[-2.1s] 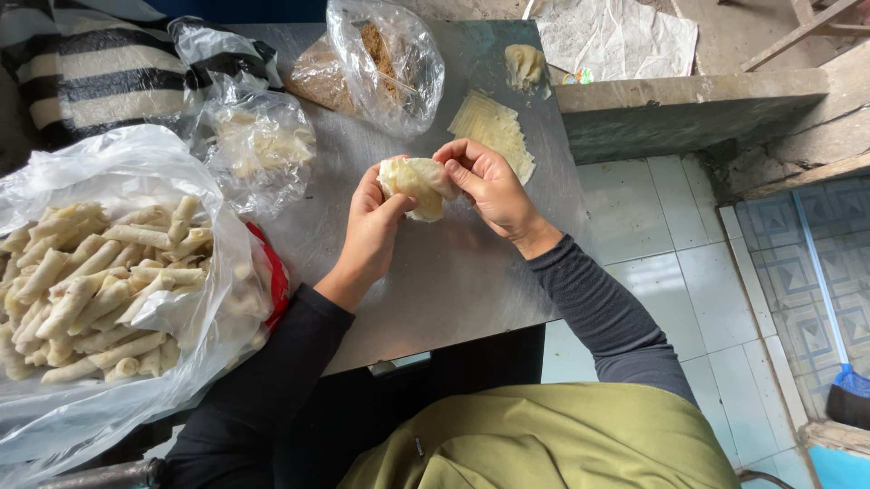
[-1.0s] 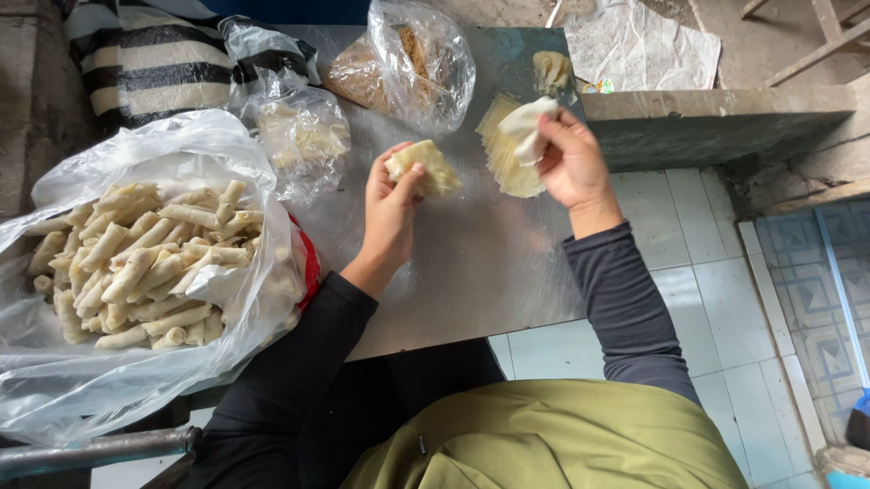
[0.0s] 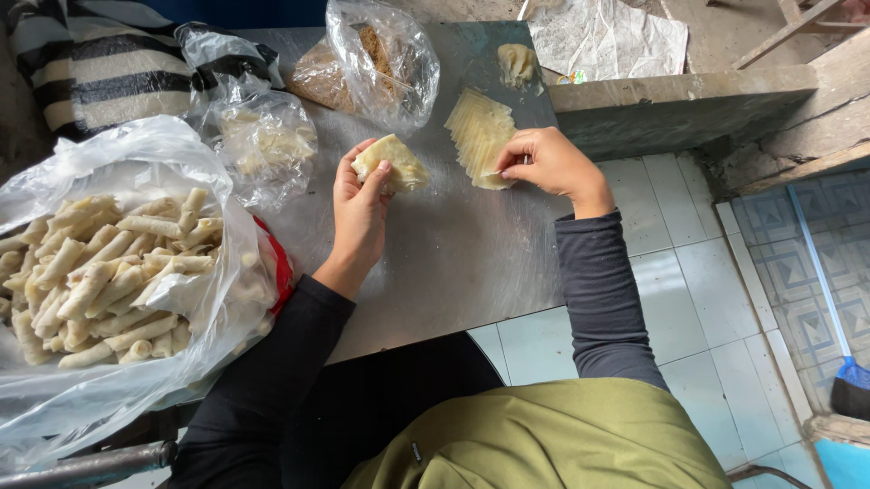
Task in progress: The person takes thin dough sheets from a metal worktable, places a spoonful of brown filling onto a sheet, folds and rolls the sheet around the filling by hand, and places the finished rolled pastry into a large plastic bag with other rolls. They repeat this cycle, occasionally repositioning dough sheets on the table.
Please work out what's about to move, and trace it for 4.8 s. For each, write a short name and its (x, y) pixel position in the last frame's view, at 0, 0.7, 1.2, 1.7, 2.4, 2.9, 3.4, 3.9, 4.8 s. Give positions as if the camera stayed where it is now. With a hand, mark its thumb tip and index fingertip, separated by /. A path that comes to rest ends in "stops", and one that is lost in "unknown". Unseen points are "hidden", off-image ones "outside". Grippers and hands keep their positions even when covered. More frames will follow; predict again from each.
stack of square dough sheets: (390, 163) (397, 164) (420, 168) (435, 163) (414, 161) (426, 166) (437, 165) (438, 167) (429, 178)
thin dough sheet: (493, 163) (494, 162) (511, 161) hidden hidden hidden hidden hidden hidden
thin dough sheet: hidden hidden hidden (446, 154) (508, 171) (501, 178) (502, 171) stops
left hand: (383, 163)/(375, 143) (392, 165)/(384, 142) (429, 185)/(416, 146) (437, 177)/(431, 154) (410, 166)/(407, 154) (418, 170)/(417, 155) (434, 175)/(435, 156) (444, 186)/(434, 154) (435, 182)/(425, 158)
right hand: (505, 176)/(497, 167) (504, 184)/(497, 176) (432, 200)/(442, 167) (458, 170)/(460, 156) (531, 182)/(522, 175) (519, 193)/(515, 179) (449, 193)/(454, 170) (455, 180)/(455, 170) (452, 177)/(444, 175)

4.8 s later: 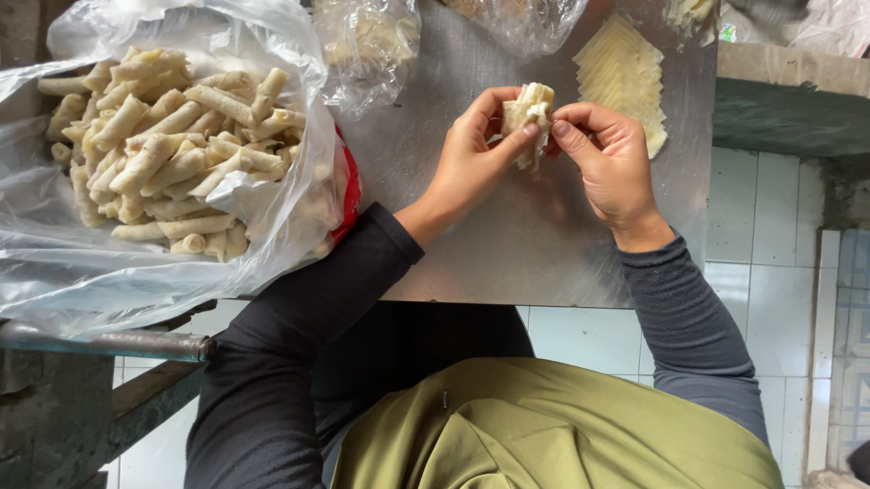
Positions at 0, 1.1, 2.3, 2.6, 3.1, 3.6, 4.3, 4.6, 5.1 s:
stack of square dough sheets: (529, 122) (525, 140) (514, 137) (516, 138) (497, 122) (500, 124) (526, 147) (528, 155) (513, 136)
thin dough sheet: hidden hidden hidden (554, 135) (678, 90) (618, 154) (629, 147) stops
left hand: (536, 128)/(531, 95) (528, 142)/(525, 113) (515, 137)/(514, 116) (506, 132)/(505, 113) (471, 115)/(474, 100) (476, 116)/(476, 100) (516, 146)/(512, 129) (517, 151)/(516, 144) (489, 118)/(493, 119)
right hand: (559, 127)/(549, 123) (546, 143)/(543, 146) (542, 143)/(543, 141) (565, 127)/(560, 124) (675, 113)/(669, 108) (615, 175)/(602, 165) (555, 177)/(575, 151) (533, 167)/(547, 146) (671, 113)/(674, 105)

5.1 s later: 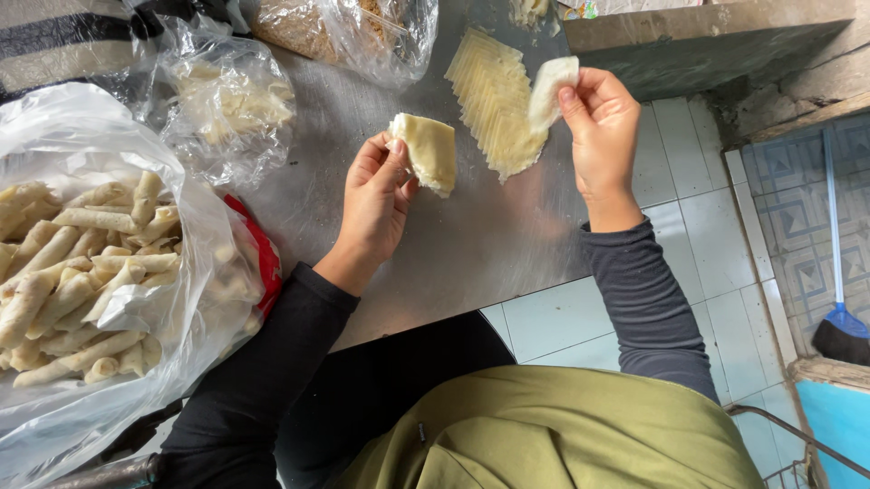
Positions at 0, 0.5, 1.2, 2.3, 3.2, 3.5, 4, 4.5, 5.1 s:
stack of square dough sheets: (424, 151) (423, 149) (435, 155) (448, 168) (456, 190) (450, 187) (420, 158) (423, 153) (241, 67)
thin dough sheet: (551, 92) (520, 151) (519, 149) (520, 140) (520, 140) (520, 140) hidden hidden hidden
thin dough sheet: hidden hidden hidden hidden (472, 173) (495, 186) (518, 151) stops
left hand: (396, 141)/(401, 141) (396, 141)/(399, 142) (411, 145)/(413, 144) (422, 162)/(439, 154) (467, 207)/(451, 178) (460, 184)/(446, 171) (409, 150)/(415, 140) (398, 148)/(412, 140) (224, 78)/(189, 28)
right hand: (555, 94)/(555, 86) (524, 167)/(516, 160) (493, 184)/(501, 162) (463, 214)/(465, 186) (461, 201)/(463, 182) (509, 176)/(500, 173) (536, 152)/(520, 143) (517, 179)/(507, 163) (501, 181)/(504, 163)

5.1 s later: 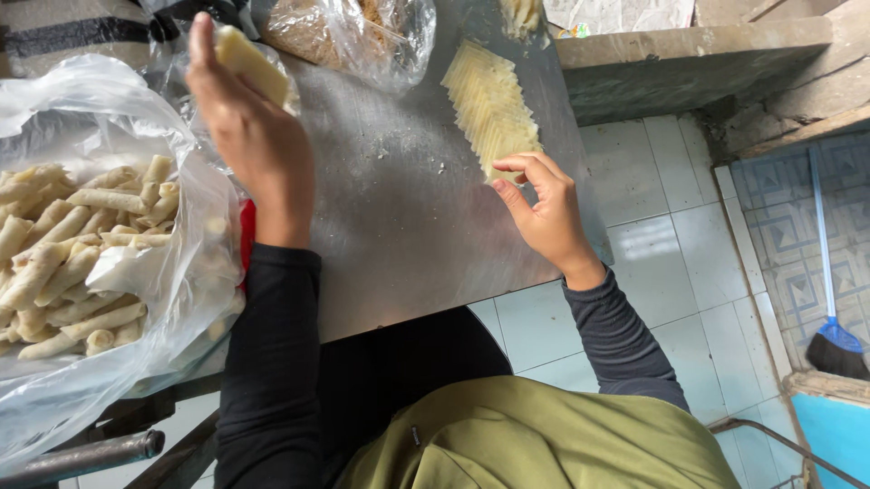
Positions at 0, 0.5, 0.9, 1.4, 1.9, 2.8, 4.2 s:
stack of square dough sheets: (252, 71) (241, 98) stops
left hand: (235, 81)/(205, 34) (399, 94)/(325, 48) (521, 154)/(467, 91) (517, 159)/(466, 100) (514, 158)/(463, 103) (519, 161)/(462, 103) (527, 153)/(470, 96)
right hand: (495, 182)/(498, 165) (565, 33)/outside (535, 24)/outside (545, 100)/(514, 104) (553, 155)/(505, 137) (540, 119)/(496, 133) (555, 75)/(524, 56)

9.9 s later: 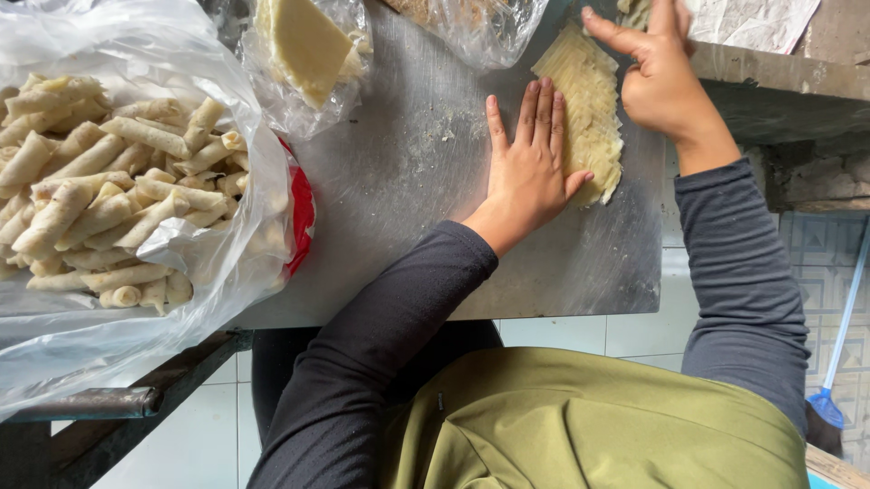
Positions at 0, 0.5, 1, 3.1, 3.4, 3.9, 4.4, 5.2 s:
thin dough sheet: (594, 174) (594, 174) (594, 174) (594, 174) (594, 174) (587, 175) (585, 134) (549, 134)
right hand: (641, 74)/(591, 27) (650, 56)/(601, 30) (625, 48)/(585, 29) unknown

